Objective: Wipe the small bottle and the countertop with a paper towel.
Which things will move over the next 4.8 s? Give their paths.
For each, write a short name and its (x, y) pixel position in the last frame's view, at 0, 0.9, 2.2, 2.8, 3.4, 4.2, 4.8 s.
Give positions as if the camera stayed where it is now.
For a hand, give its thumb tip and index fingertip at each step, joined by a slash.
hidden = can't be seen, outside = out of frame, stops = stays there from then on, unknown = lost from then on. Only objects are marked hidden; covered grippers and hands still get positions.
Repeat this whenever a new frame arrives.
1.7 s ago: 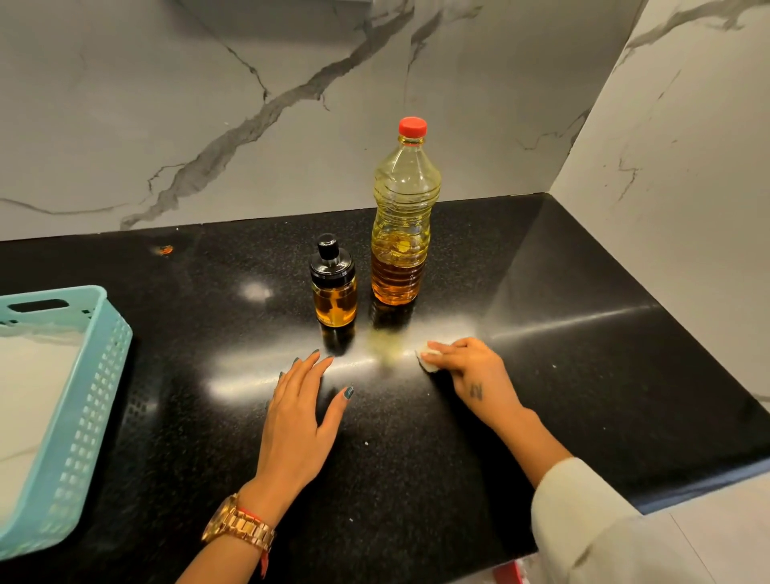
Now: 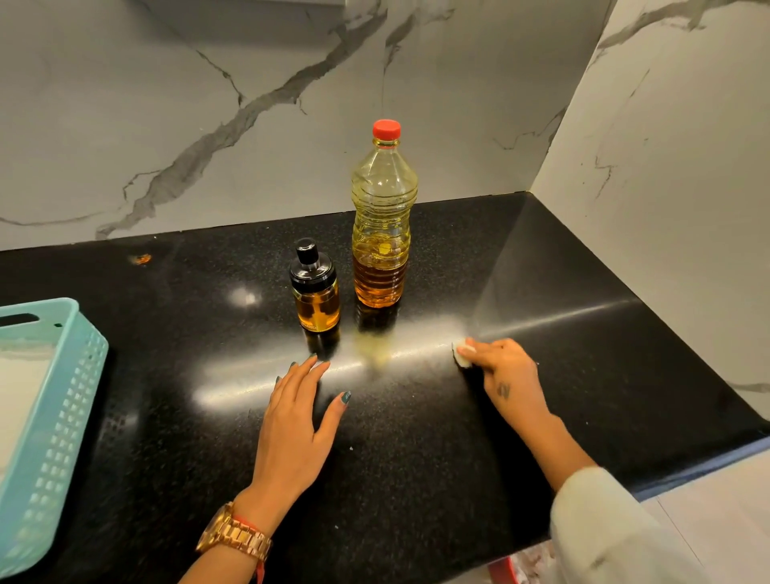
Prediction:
crumpled white paper towel: (462, 354) (417, 362) (427, 361) (451, 382) (491, 328) (514, 351) (466, 351)
left hand: (344, 396)/(328, 357) (357, 391)/(340, 355) (370, 411)/(349, 368) (354, 409)/(335, 367) (331, 408)/(315, 366) (347, 396)/(333, 355) (344, 397)/(331, 357)
right hand: (479, 362)/(452, 355) (442, 378)/(418, 361) (454, 377)/(423, 364) (483, 396)/(447, 385) (499, 329)/(492, 304) (512, 355)/(513, 335) (474, 356)/(469, 348)

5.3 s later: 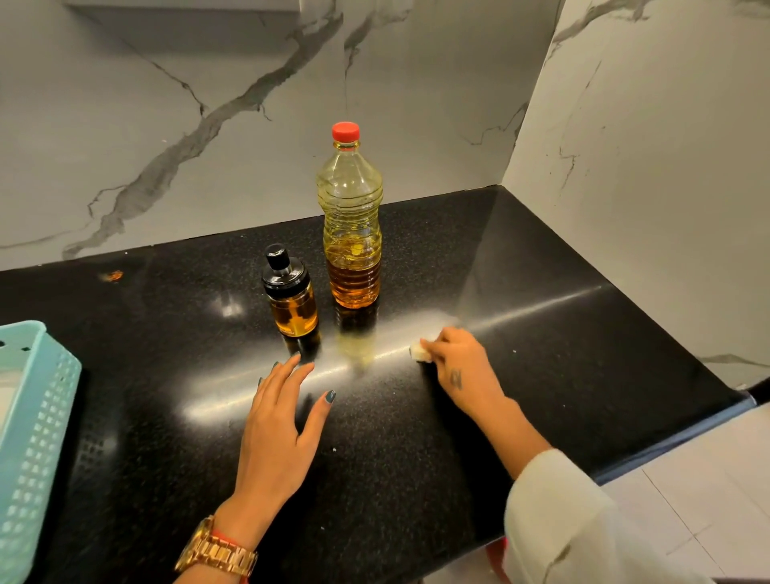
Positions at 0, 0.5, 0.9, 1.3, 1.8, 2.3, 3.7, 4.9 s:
crumpled white paper towel: (421, 352) (444, 371) (442, 380) (421, 375) (298, 430) (464, 399) (525, 407) (650, 549)
left hand: (328, 396)/(314, 359) (324, 400)/(312, 360) (322, 402)/(309, 363) (314, 407)/(301, 368) (282, 401)/(276, 364) (290, 395)/(286, 361) (450, 406)/(434, 373) (690, 543)/(686, 505)
right hand: (435, 353)/(431, 357) (457, 381)/(448, 373) (458, 387)/(448, 376) (424, 392)/(426, 388) (306, 438)/(308, 432) (463, 412)/(467, 404) (532, 410)/(527, 397) (661, 560)/(659, 549)

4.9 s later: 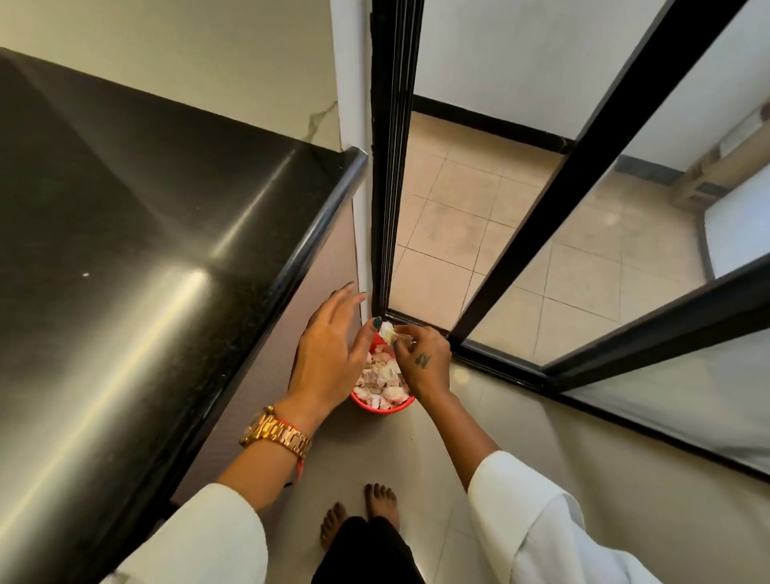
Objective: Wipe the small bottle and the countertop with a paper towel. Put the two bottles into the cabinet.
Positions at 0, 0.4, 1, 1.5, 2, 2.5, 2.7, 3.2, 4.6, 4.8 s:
left hand: (373, 319)/(363, 287) (376, 321)/(366, 288) (189, 133)/outside unknown
right hand: (397, 335)/(396, 327) (400, 325)/(405, 317) (294, 125)/(322, 99) unknown

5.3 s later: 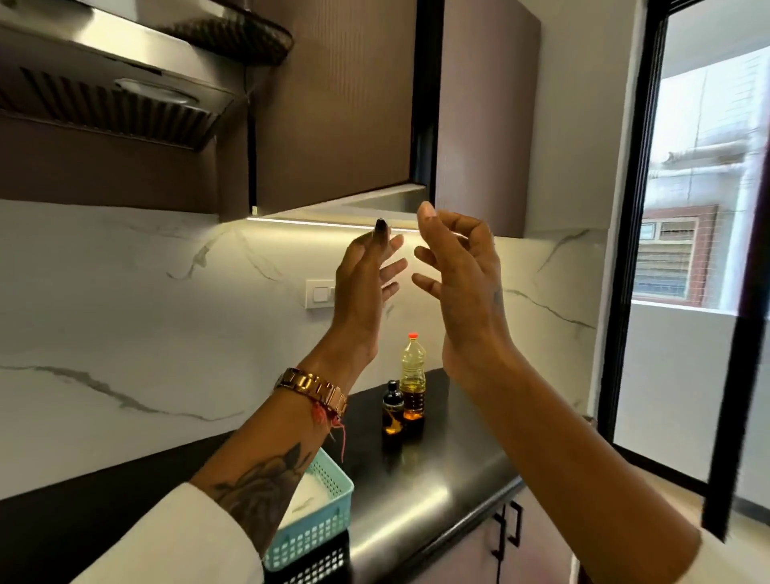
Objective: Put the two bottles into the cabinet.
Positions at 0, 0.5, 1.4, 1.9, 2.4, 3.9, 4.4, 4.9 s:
small glass oil bottle with black cap: (392, 409) (392, 409) (392, 409) (392, 409) (390, 407) (394, 320) (410, 244) (382, 166)
large plastic oil bottle with red cap: (413, 378) (413, 378) (413, 378) (413, 378) (404, 378) (422, 298) (442, 225) (433, 152)
left hand: (382, 229)/(394, 225) (445, 323)/(438, 316) (415, 381)/(399, 377) (406, 396)/(379, 391) (408, 413)/(376, 404) (406, 333)/(380, 324) (418, 258)/(386, 245) (387, 178)/(353, 157)
right hand: (424, 211)/(431, 214) (492, 324)/(490, 322) (462, 363)/(463, 365) (428, 368)/(432, 368) (402, 374)/(411, 365) (421, 293)/(422, 285) (439, 218)/(438, 213) (430, 137)/(422, 138)

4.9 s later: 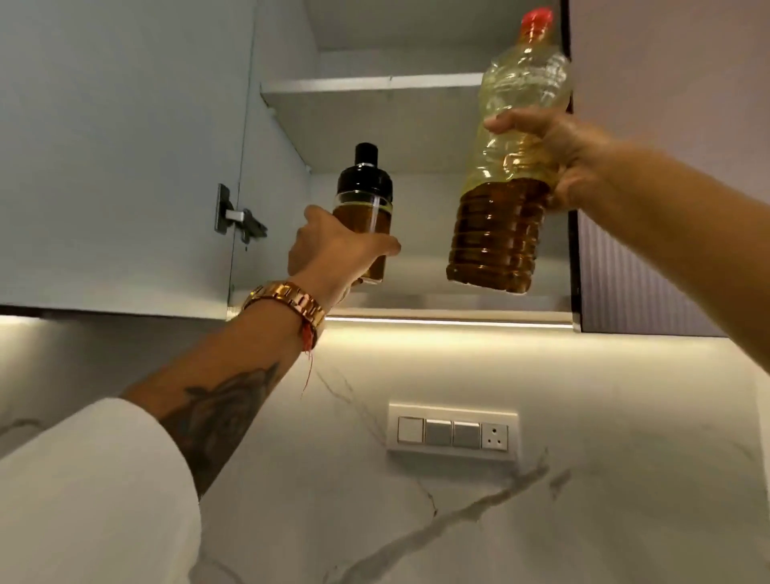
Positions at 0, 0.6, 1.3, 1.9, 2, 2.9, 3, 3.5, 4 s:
small glass oil bottle with black cap: (362, 214) (355, 241) (367, 257) (362, 263) (362, 263) (362, 263) (362, 263) (362, 263) hidden
large plastic oil bottle with red cap: (511, 160) (462, 223) (459, 232) stops
left hand: (402, 238)/(340, 214) (380, 261)/(332, 240) (392, 274)/(343, 262) (401, 273)/(342, 255) (401, 262)/(338, 243) (323, 108)/(284, 113) (301, 75)/(262, 90) unknown
right hand: (478, 127)/(500, 146) (435, 203)/(461, 206) (429, 211)/(458, 216) (446, 214)/(473, 222) (457, 203)/(483, 214) (609, 58)/(596, 125) (643, 16)/(621, 102) unknown

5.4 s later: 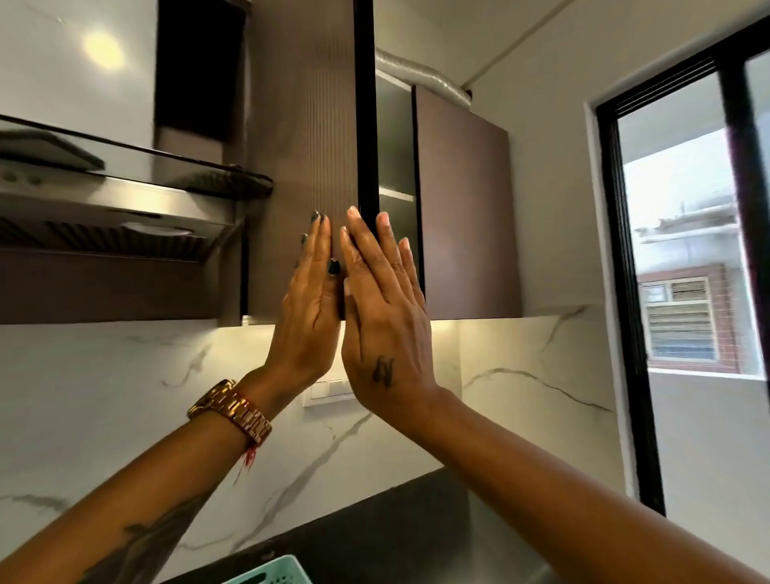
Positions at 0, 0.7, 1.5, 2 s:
brown ribbed cabinet door: (310, 144) (333, 182) (305, 208) (281, 218)
left hand: (343, 272)/(326, 224) (469, 283)/(442, 246) (437, 309)/(424, 285) (415, 311)/(402, 291)
right hand: (337, 272)/(351, 233) (483, 294)/(485, 265) (440, 312)/(443, 293) (416, 313)/(418, 296)

